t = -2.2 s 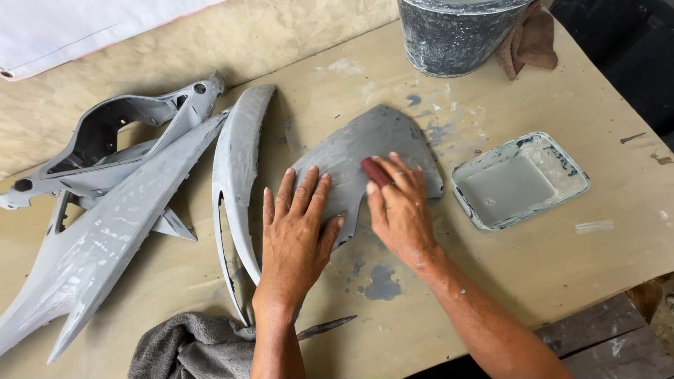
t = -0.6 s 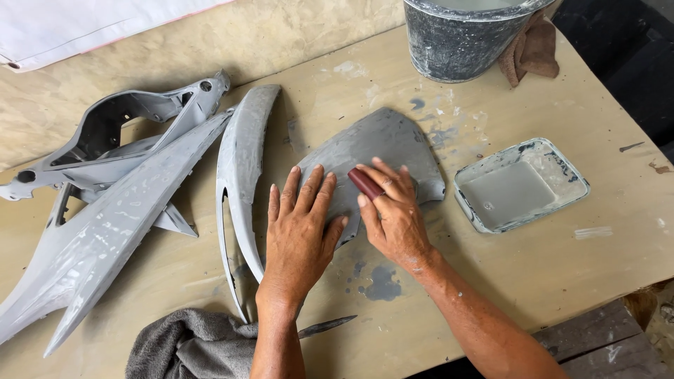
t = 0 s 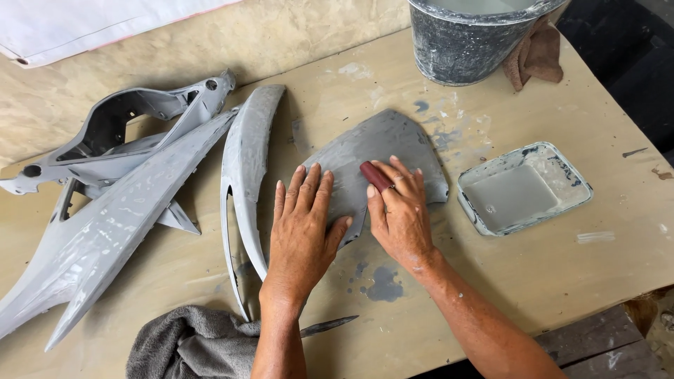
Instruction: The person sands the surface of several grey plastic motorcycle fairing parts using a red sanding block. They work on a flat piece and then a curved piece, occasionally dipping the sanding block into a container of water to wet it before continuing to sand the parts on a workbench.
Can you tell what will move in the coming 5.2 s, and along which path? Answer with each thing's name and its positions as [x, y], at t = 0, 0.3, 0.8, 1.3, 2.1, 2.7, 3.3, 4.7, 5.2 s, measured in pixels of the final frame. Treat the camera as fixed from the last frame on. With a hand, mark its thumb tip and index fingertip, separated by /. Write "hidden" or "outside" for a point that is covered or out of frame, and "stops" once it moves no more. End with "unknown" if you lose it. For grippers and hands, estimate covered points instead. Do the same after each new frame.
red sanding block: [375, 176] [359, 184] [366, 177] [378, 171] [373, 166] [362, 168] [383, 167] [402, 173] [418, 173]
left hand: [350, 219]/[329, 174] [348, 224]/[325, 174] [348, 225]/[321, 168] [347, 223]/[327, 175] [349, 222]/[326, 175] [349, 223]/[327, 175] [348, 223]/[338, 178] [368, 222]/[355, 182] [367, 222]/[355, 183]
right hand: [370, 189]/[368, 175] [359, 196]/[351, 187] [363, 191]/[359, 182] [371, 185]/[368, 167] [370, 178]/[365, 164] [361, 182]/[353, 166] [378, 179]/[375, 166] [397, 185]/[394, 173] [412, 187]/[412, 175]

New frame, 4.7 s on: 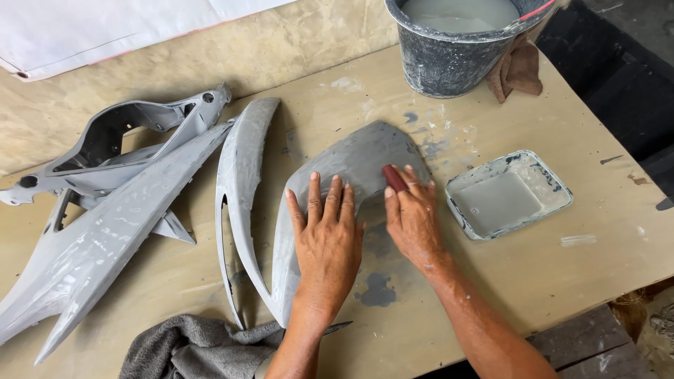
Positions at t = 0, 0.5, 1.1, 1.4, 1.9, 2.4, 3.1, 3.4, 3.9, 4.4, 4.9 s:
red sanding block: [394, 178] [409, 178] [399, 182] [406, 180] [394, 189] [396, 188] [369, 208] [370, 207] [364, 214] [362, 212] [360, 206]
left hand: [361, 226]/[348, 187] [360, 226]/[348, 188] [361, 226]/[348, 188] [362, 226]/[348, 188] [356, 225]/[347, 188] [355, 224]/[348, 188] [350, 220]/[347, 188] [348, 221]/[347, 187] [321, 213]/[341, 182] [326, 220]/[313, 187] [332, 240]/[313, 185]
right hand: [389, 189]/[386, 178] [403, 192]/[403, 180] [394, 196]/[391, 177] [400, 191]/[399, 180] [388, 202]/[387, 192] [389, 201]/[392, 184] [368, 219]/[362, 201] [365, 220]/[360, 199] [360, 227]/[354, 208] [360, 222]/[354, 210] [355, 220]/[350, 206]

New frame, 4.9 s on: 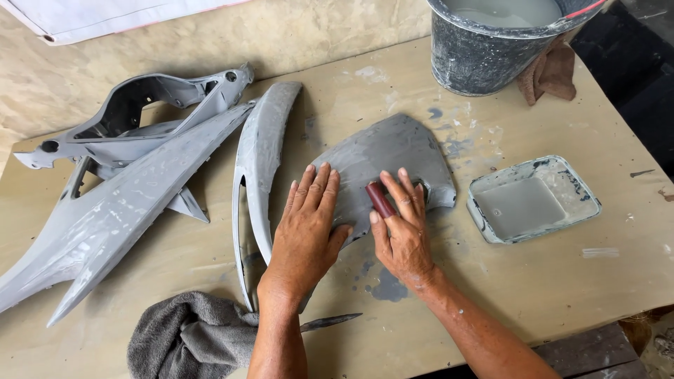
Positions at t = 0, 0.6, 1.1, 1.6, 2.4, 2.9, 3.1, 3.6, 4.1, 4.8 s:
red sanding block: [379, 199] [363, 219] [367, 209] [363, 202] [371, 190] [382, 187] [369, 210] [385, 197] [407, 179] [418, 178]
left hand: [349, 230]/[334, 173] [349, 243]/[334, 174] [348, 244]/[335, 176] [350, 244]/[333, 175] [349, 245]/[333, 176] [351, 244]/[333, 176] [353, 238]/[338, 176] [353, 235]/[346, 177] stops
right hand: [374, 213]/[369, 198] [360, 232]/[353, 218] [366, 219]/[358, 202] [360, 215]/[352, 195] [367, 204]/[362, 181] [377, 200]/[374, 177] [363, 224]/[357, 199] [383, 209]/[377, 188] [400, 193]/[403, 171] [408, 192]/[410, 174]

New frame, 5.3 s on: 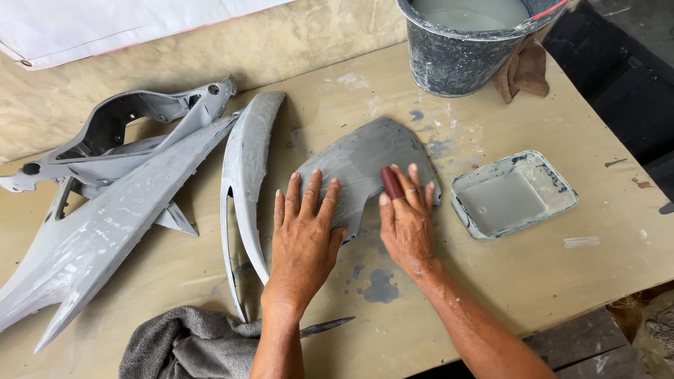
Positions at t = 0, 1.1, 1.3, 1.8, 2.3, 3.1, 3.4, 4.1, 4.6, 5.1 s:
red sanding block: [391, 183] [379, 193] [370, 202] [357, 219] [351, 213] [350, 204] [344, 215] [342, 221] [336, 234] [338, 222]
broad grey fairing panel: [354, 173] [356, 175] [356, 175] [355, 180] [353, 183] [348, 185] stops
left hand: [340, 233]/[336, 182] [343, 236]/[326, 180] [343, 237]/[324, 181] [341, 242]/[320, 181] [342, 243]/[318, 182] [339, 249]/[316, 175] [337, 250]/[316, 175] [297, 218]/[307, 176] [294, 216]/[305, 177] [301, 217]/[307, 179]
right hand: [386, 196]/[385, 176] [372, 207]/[369, 185] [369, 216]/[362, 196] [353, 234]/[344, 212] [350, 225]/[341, 204] [347, 217]/[340, 192] [341, 226]/[332, 203] [338, 235]/[327, 209] [333, 248]/[323, 229] [335, 236]/[325, 209]

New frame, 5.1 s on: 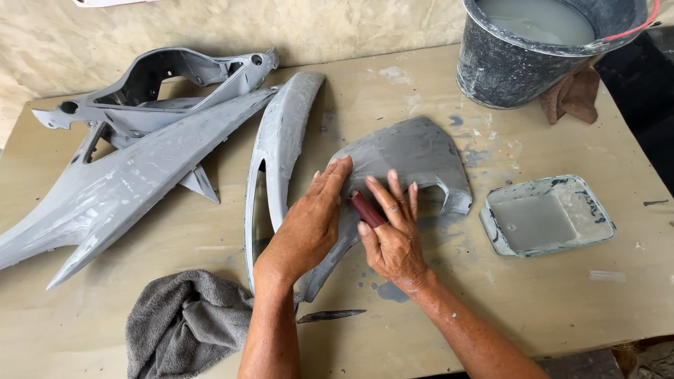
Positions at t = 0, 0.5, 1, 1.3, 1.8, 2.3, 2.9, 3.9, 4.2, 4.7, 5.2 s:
red sanding block: [366, 210] [388, 197] [401, 191] [388, 205] [395, 198] [411, 189] [426, 182] [426, 184] [388, 205] [387, 206] [384, 199]
left hand: [335, 198]/[347, 161] [360, 212]/[357, 162] [365, 223]/[359, 164] [363, 226]/[360, 166] [365, 226]/[363, 169] [362, 225]/[364, 168] [365, 220]/[370, 171] [365, 222]/[363, 169] [364, 219]/[360, 169] [363, 223]/[359, 169] [360, 226]/[357, 163]
right hand: [361, 223]/[355, 195] [385, 209]/[381, 182] [398, 203]/[392, 179] [381, 218]/[378, 190] [389, 212]/[387, 185] [405, 200]/[405, 178] [419, 193]/[418, 178] [416, 197]/[419, 178] [379, 219]/[377, 199] [383, 219]/[377, 195] [380, 210]/[376, 187]

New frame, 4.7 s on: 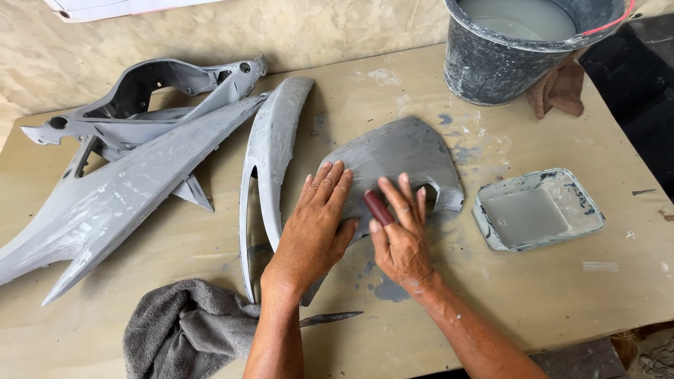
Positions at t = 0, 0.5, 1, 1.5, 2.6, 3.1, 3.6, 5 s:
red sanding block: [378, 207] [375, 201] [362, 214] [365, 209] [363, 203] [358, 198] [358, 200] [410, 176]
left hand: [355, 226]/[348, 173] [352, 229]/[346, 167] [350, 234]/[344, 165] [352, 237]/[343, 166] [350, 237]/[340, 164] [349, 235]/[338, 162] [348, 238]/[333, 154] [352, 224]/[358, 178]
right hand: [375, 220]/[368, 197] [371, 212]/[367, 190] [359, 227]/[351, 206] [361, 221]/[353, 197] [362, 216]/[353, 195] [352, 212]/[345, 191] [355, 211]/[349, 200] [401, 189]/[402, 171]

